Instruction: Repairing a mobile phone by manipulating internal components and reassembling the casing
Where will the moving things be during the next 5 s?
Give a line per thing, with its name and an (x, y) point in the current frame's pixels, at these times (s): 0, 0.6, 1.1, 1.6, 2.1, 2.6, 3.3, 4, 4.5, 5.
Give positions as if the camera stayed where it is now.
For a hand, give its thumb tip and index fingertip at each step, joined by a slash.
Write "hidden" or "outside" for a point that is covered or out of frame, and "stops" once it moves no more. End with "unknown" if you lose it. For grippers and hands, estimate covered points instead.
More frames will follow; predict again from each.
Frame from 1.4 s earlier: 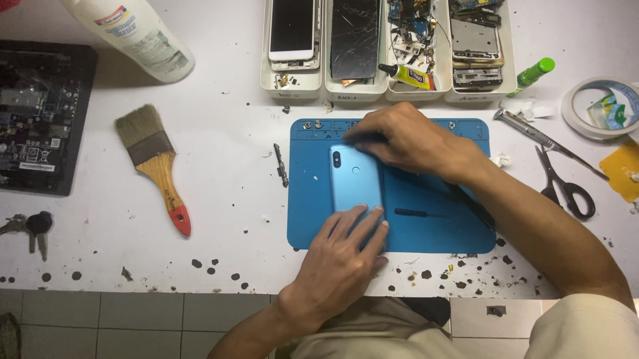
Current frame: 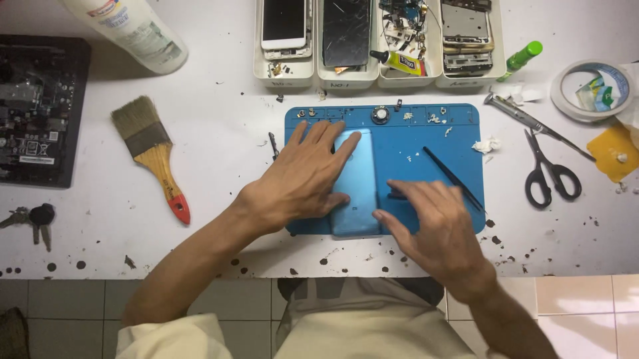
light blue smartphone with white front: (354, 182) (349, 194) (373, 227) (375, 234) (353, 228) (349, 237) (357, 239) (371, 190) (358, 204) (380, 181)
left hand: (345, 202)/(357, 133) (347, 187)/(332, 154) (346, 236)/(342, 226) (321, 241)/(337, 230) (280, 233)/(298, 227) (303, 252)/(315, 244) (339, 241)/(346, 236) (374, 238)/(332, 156) (337, 193)/(353, 169) (358, 218)/(358, 183)
right hand: (376, 217)/(389, 182) (363, 237)/(369, 214) (424, 249)/(412, 231) (472, 264)/(433, 241) (446, 250)/(446, 210) (419, 242)/(422, 239) (379, 262)/(376, 238) (385, 223)/(397, 202) (390, 234)/(410, 257) (410, 217)/(395, 217)

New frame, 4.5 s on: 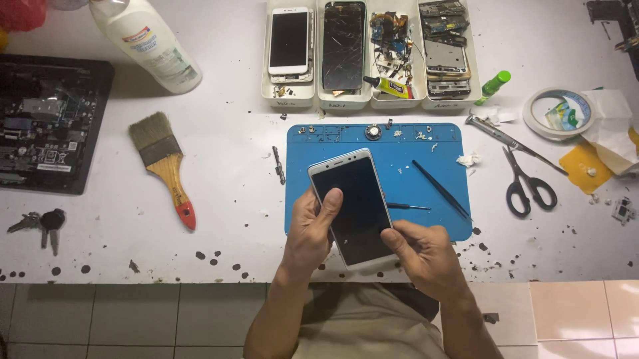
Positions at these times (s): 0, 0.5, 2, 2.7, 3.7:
light blue smartphone with white front: (354, 209) (375, 190) (367, 193) stops
small black-handled screwdriver: (406, 206) (406, 206) hidden (328, 171) (324, 188)
left hand: (336, 192)/(350, 174) (355, 219)/(355, 188) (351, 202)/(341, 181) (326, 201)/(319, 185) (306, 212)/(303, 231)
right hand: (385, 234)/(403, 256) (403, 222)/(389, 223) (427, 195)/(425, 191) (325, 168)/(326, 169) (610, 247)/(597, 221)

